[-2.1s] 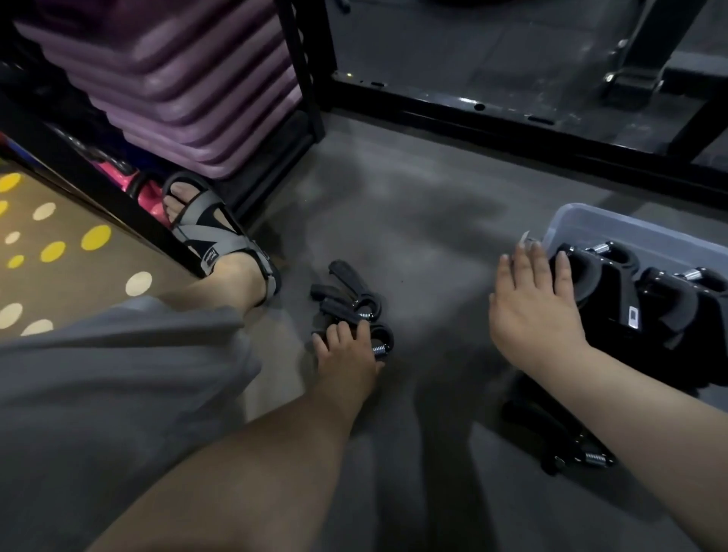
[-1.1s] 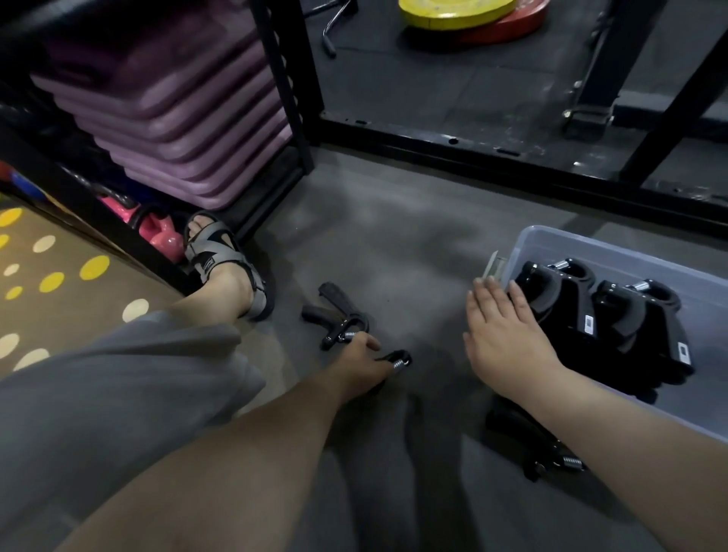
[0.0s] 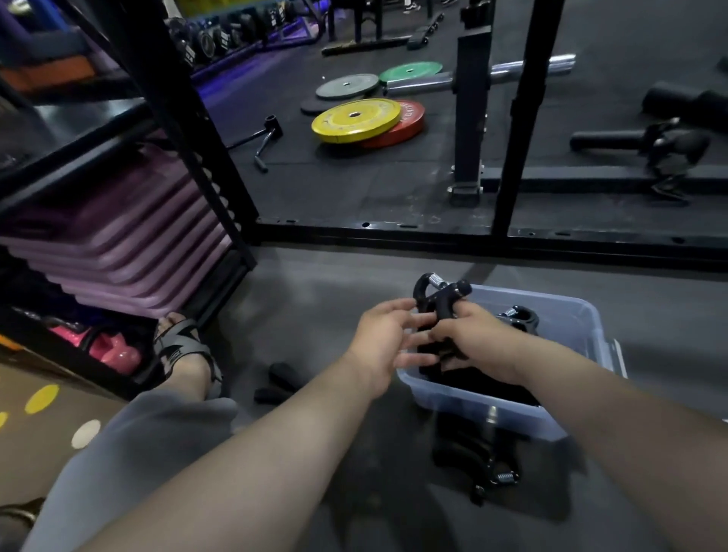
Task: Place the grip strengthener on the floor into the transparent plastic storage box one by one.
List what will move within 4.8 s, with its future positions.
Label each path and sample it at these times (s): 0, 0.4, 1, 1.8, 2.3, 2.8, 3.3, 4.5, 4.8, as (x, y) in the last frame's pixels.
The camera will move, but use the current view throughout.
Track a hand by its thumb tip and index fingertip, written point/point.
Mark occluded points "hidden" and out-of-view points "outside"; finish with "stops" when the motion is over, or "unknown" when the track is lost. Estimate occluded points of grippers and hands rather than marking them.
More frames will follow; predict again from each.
black grip strengthener: (441, 310) (559, 313) (557, 369) (550, 400) (548, 393) (549, 389) hidden hidden hidden
left hand: (412, 322)/(415, 305) (431, 341)/(440, 321) (442, 343)/(433, 320) (442, 346)/(434, 327) (441, 347)/(433, 327) (442, 346)/(433, 324) (439, 346)/(431, 323) (432, 345)/(431, 326) (414, 346)/(411, 322)
right hand: (432, 336)/(422, 317) (559, 322)/(553, 314) (557, 371)/(552, 373) (554, 401)/(537, 390) (550, 410)/(537, 400) (546, 392)/(537, 390) (510, 323)/(538, 321) (436, 324)/(448, 306) (418, 318)/(422, 297)

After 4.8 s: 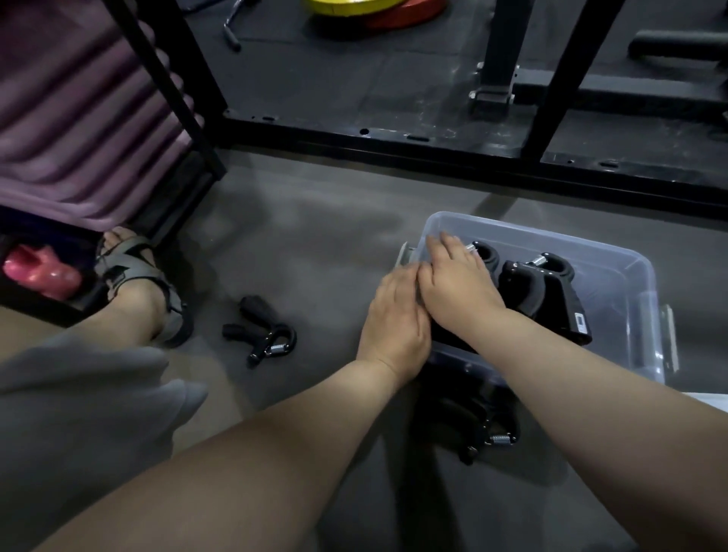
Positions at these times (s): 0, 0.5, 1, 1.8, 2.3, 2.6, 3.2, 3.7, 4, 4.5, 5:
black grip strengthener: (263, 332) (260, 328) (259, 328) (278, 347) (311, 329) (320, 330) (382, 284) (542, 279) (660, 279) (615, 320) (595, 322)
left hand: (418, 297)/(416, 265) (285, 362)/(282, 344) (282, 359)/(263, 333) (295, 361)/(277, 349) (316, 331)/(308, 350) (306, 307)/(313, 321) (371, 254)/(390, 279) (443, 243)/(465, 267) (464, 273)/(468, 292) (459, 280)/(459, 251) (457, 288)/(454, 254)
right hand: (426, 261)/(432, 233) (398, 275)/(424, 239) (398, 281)/(425, 243) (398, 280)/(424, 241) (393, 288)/(417, 252) (384, 313)/(399, 272) (376, 347)/(367, 266) (542, 288)/(527, 296) (648, 306)/(648, 298) (614, 318)/(613, 319) (593, 328)/(596, 325)

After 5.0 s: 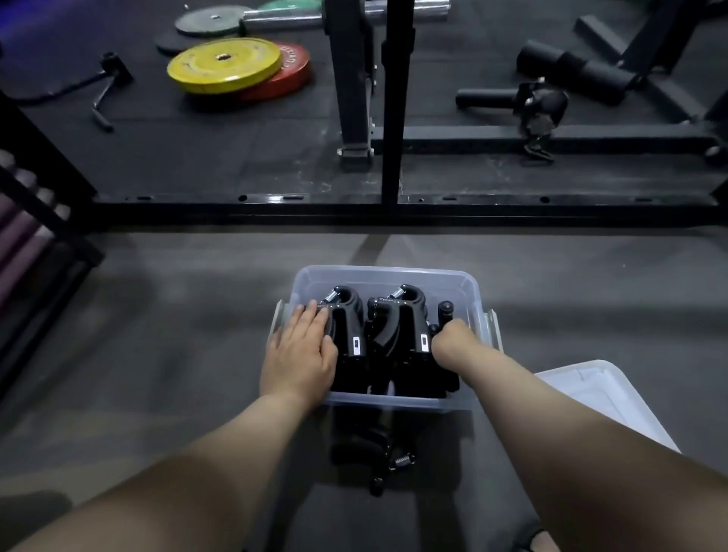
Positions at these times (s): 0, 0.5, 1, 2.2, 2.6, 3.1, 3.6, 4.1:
black grip strengthener: (446, 336) (440, 341) (441, 342) (434, 349) (436, 348) (441, 348) (444, 341) hidden
right hand: (443, 342)/(451, 337) (439, 359)/(438, 365) (439, 368)/(439, 366) (438, 366)/(437, 355) (448, 378)/(441, 372) (446, 376)/(441, 360) (441, 371)/(433, 354) (439, 316)/(442, 318)

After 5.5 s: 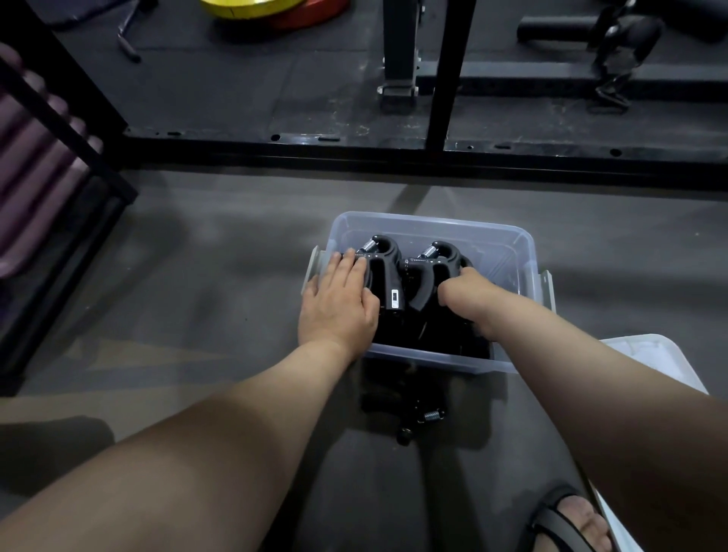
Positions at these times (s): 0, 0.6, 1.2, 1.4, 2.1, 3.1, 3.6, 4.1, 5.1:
black grip strengthener: (405, 406) (405, 406) (405, 406) (405, 406) (405, 406) (381, 423) (390, 375) (437, 267) (458, 261)
left hand: (364, 288)/(358, 254) (363, 289)/(358, 254) (364, 292)/(359, 257) (361, 286)/(364, 254) (354, 286)/(349, 263) (356, 293)/(352, 267) (358, 278)/(375, 268) (408, 272)/(415, 276) (405, 234)/(415, 236)
right hand: (443, 296)/(445, 283) (445, 295)/(438, 299) (439, 274)/(439, 287) (436, 270)/(450, 277) (401, 354)/(389, 334) (381, 430)/(374, 400) (380, 364)/(380, 347) (441, 259)/(433, 257) (472, 255)/(466, 270)

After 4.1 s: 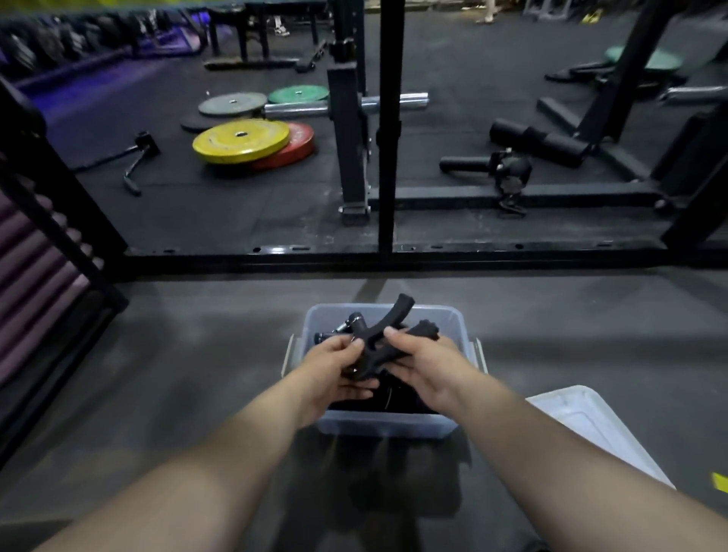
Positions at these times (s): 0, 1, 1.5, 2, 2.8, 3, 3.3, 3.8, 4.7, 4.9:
black grip strengthener: (384, 339) (400, 333) (445, 352) (429, 357) (427, 351) (426, 349) (425, 347) (426, 353) (433, 366) (433, 357)
left hand: (364, 345)/(370, 348) (361, 317)/(369, 318) (339, 371)/(333, 344) (340, 371)/(333, 345) (326, 384)/(336, 350) (330, 381)/(335, 350) (335, 373)/(337, 349) (337, 374)/(341, 356) (323, 396)/(305, 351) (323, 396)/(307, 352)
right hand: (385, 332)/(382, 332) (409, 328)/(407, 340) (454, 359)/(451, 363) (430, 373)/(438, 367) (404, 363)/(418, 348) (405, 367)/(419, 348) (403, 375)/(412, 348) (416, 357)/(431, 343) (438, 397)/(449, 367) (422, 393)/(433, 372)

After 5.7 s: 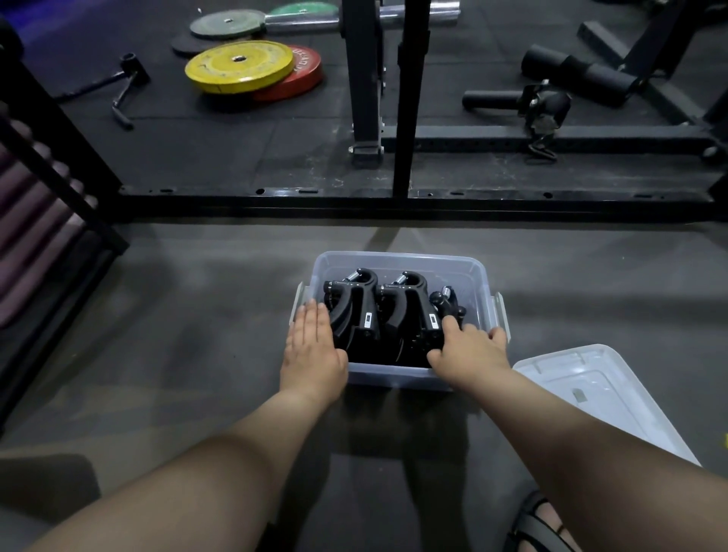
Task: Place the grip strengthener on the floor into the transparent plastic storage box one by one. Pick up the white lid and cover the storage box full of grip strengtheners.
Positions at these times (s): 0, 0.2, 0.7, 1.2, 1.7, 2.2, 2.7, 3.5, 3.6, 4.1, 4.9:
white plastic box lid: (597, 407) (597, 407) (597, 407) (597, 407) (597, 407) (607, 425) (605, 423) (653, 393) (647, 383) (627, 305) (420, 237)
left hand: (333, 347)/(316, 302) (332, 346)/(315, 301) (329, 317)/(322, 287) (313, 306)/(308, 281) (314, 305)/(309, 278) (314, 304)/(311, 276) (313, 305)/(310, 280) (315, 305)/(309, 279) (316, 305)/(311, 278) (327, 326)/(321, 310) (326, 274)/(333, 284)
right hand: (441, 349)/(447, 338) (451, 335)/(452, 314) (461, 340)/(462, 311) (476, 339)/(469, 301) (478, 329)/(475, 302) (514, 377)/(522, 357) (521, 390)/(522, 369) (555, 360)/(557, 348) (567, 349)/(561, 331) (591, 202)/(615, 200) (541, 213)/(547, 222)

